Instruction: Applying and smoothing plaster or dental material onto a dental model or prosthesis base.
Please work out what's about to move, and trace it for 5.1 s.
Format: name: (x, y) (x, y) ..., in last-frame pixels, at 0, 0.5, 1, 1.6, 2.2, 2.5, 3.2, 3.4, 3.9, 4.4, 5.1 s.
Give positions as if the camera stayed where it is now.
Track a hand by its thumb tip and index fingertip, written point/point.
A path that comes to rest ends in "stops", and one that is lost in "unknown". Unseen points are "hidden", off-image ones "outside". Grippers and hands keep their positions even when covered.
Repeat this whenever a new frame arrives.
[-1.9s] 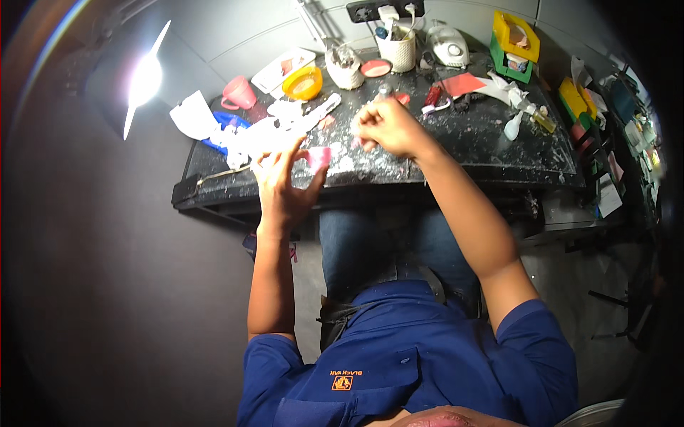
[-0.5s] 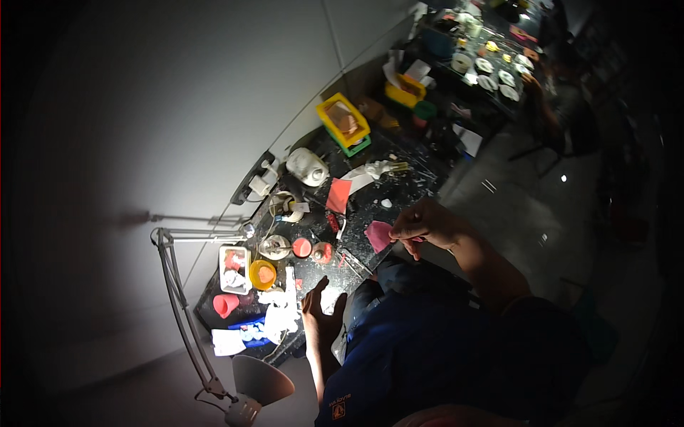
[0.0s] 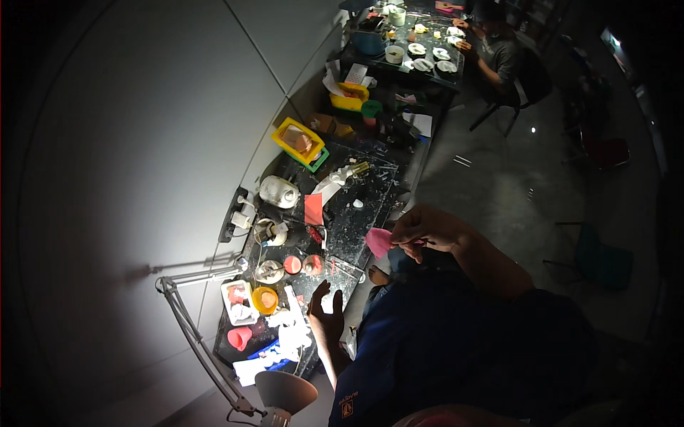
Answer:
pink wax scrap: (378, 241) (471, 180) (593, 163) (617, 166) (615, 133) (620, 123) (618, 106) (616, 106) hidden hidden hidden
left hand: (339, 293)/(326, 283) (389, 229)/(378, 221) (537, 140)/(530, 133) (593, 124)/(589, 119) (525, 140)/(519, 139) (544, 162)/(538, 162) (550, 107)/(544, 109) (551, 100)/(547, 102) (569, 113)/(565, 115) (580, 138)/(578, 143) (607, 138)/(607, 136)
right hand: (395, 239)/(397, 246) (486, 181)/(489, 191) (598, 169)/(596, 176) (620, 171)/(618, 173) (618, 137)/(618, 140) (623, 126)/(622, 129) (621, 109)/(620, 110) (618, 108)/(617, 109) (599, 111)/(599, 113) (583, 114)/(584, 117) (603, 138)/(606, 157)

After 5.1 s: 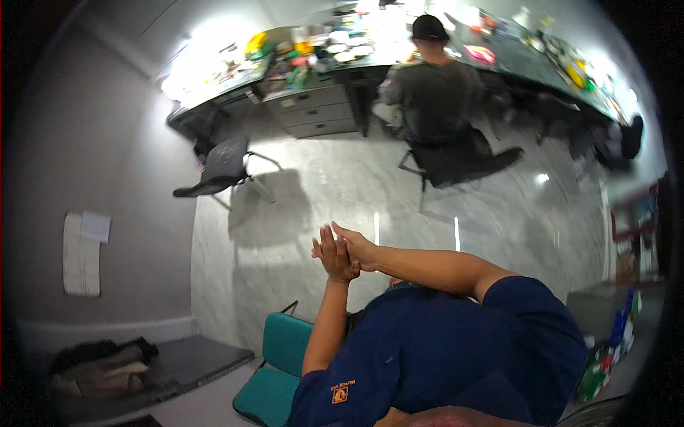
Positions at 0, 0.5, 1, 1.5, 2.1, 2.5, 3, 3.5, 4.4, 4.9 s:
left hand: (362, 256)/(345, 230) (305, 349)/(305, 356) (244, 291)/(246, 298) (190, 231)/(187, 242) (214, 162)/(213, 171) (214, 160)/(214, 168) (196, 110)/(192, 107) (187, 98)/(187, 99) (198, 96)/(198, 94) (197, 101)/(198, 100)
right hand: (339, 220)/(318, 248) (364, 184)/(359, 201) (315, 183)/(321, 181) (287, 156)/(293, 157) (310, 134)/(314, 137) (301, 104)/(303, 107) (288, 127)/(289, 131) (260, 105)/(265, 108) (223, 95)/(226, 94) (228, 90)/(229, 91)

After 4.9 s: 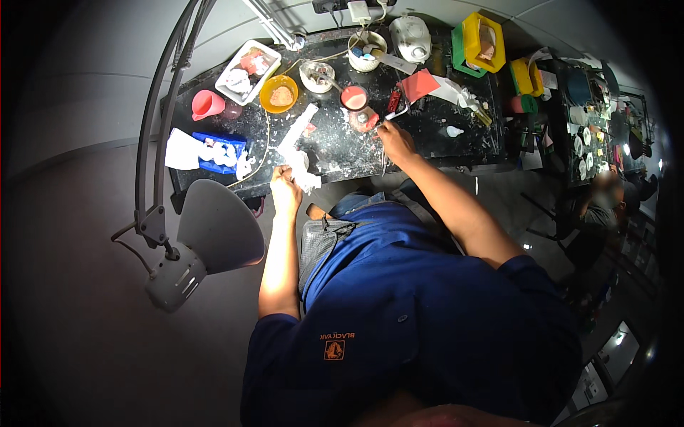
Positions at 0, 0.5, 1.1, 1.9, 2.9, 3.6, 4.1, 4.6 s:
crumpled white tissue: (301, 172) (300, 168) (298, 174) (288, 177) (289, 189) (301, 164) (320, 154) (409, 145)
metal wax knife: (379, 133) (387, 122) (350, 86) hidden hidden hidden hidden hidden
left hand: (298, 173)/(296, 169) (297, 170)/(296, 165) (297, 175)/(297, 171) (288, 179)/(288, 173) (287, 191)/(288, 186) (299, 168)/(301, 164) (318, 153)/(319, 148) (371, 145)/(364, 135)
right hand: (383, 134)/(382, 133) (393, 117)/(392, 113) (364, 91)/(370, 84) (353, 95)/(362, 83) (366, 114)/(371, 107) (379, 40)/(387, 34) (352, 143)/(354, 128) (415, 139)/(408, 142)

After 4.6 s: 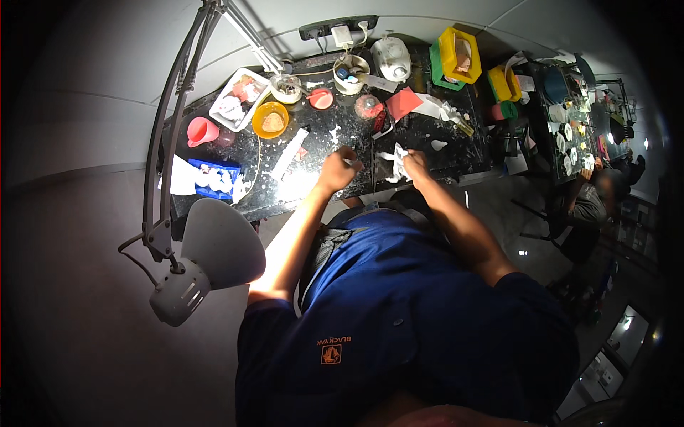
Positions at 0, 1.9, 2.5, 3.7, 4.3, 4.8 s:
crumpled white tissue: (397, 162) (452, 216) (453, 217) (464, 176) (422, 104) (418, 109)
flat white paper towel: (431, 107) (431, 107) (431, 107) (431, 107) (426, 114) (422, 119)
thin metal carving tool: (374, 169) (348, 93) (334, 50) hidden hidden hidden
left hand: (360, 165)/(353, 156) (342, 100)/(335, 96) (326, 47)/(324, 49) (333, 91)/(328, 89) (297, 192)/(294, 186) (299, 195)/(295, 191)
right hand: (402, 156)/(395, 159) (454, 215)/(453, 216) (455, 221)/(453, 218) (473, 159)/(467, 167) (424, 109)/(432, 103) (421, 112)/(425, 102)

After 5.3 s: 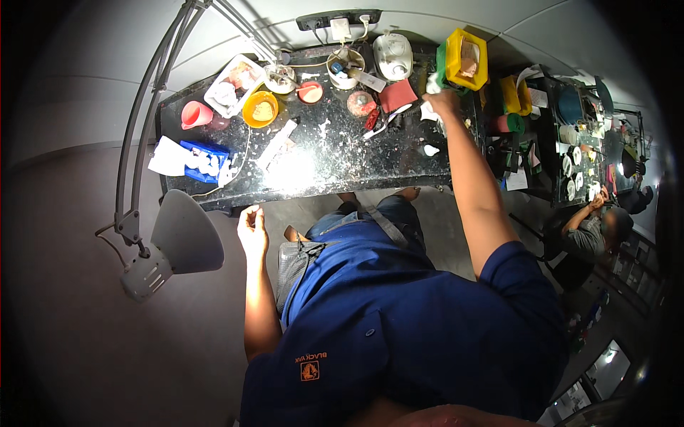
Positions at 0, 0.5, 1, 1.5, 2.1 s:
crumpled white tissue: (433, 85) (411, 85) (391, 142) (450, 178) (444, 134)
red wax sheet: (398, 96) (396, 94) (358, 148) (308, 91) (307, 92)
flat white paper towel: (429, 111) (419, 112) (389, 179) (442, 219) hidden
left hand: (261, 211)/(259, 208) (268, 209)/(267, 206) (346, 148)/(349, 150) (313, 104)/(296, 97) (296, 134)/(265, 126)
right hand: (420, 95)/(435, 97) (409, 94)/(420, 88) (379, 159)/(384, 150) (435, 177)/(435, 197) (447, 139)/(446, 123)

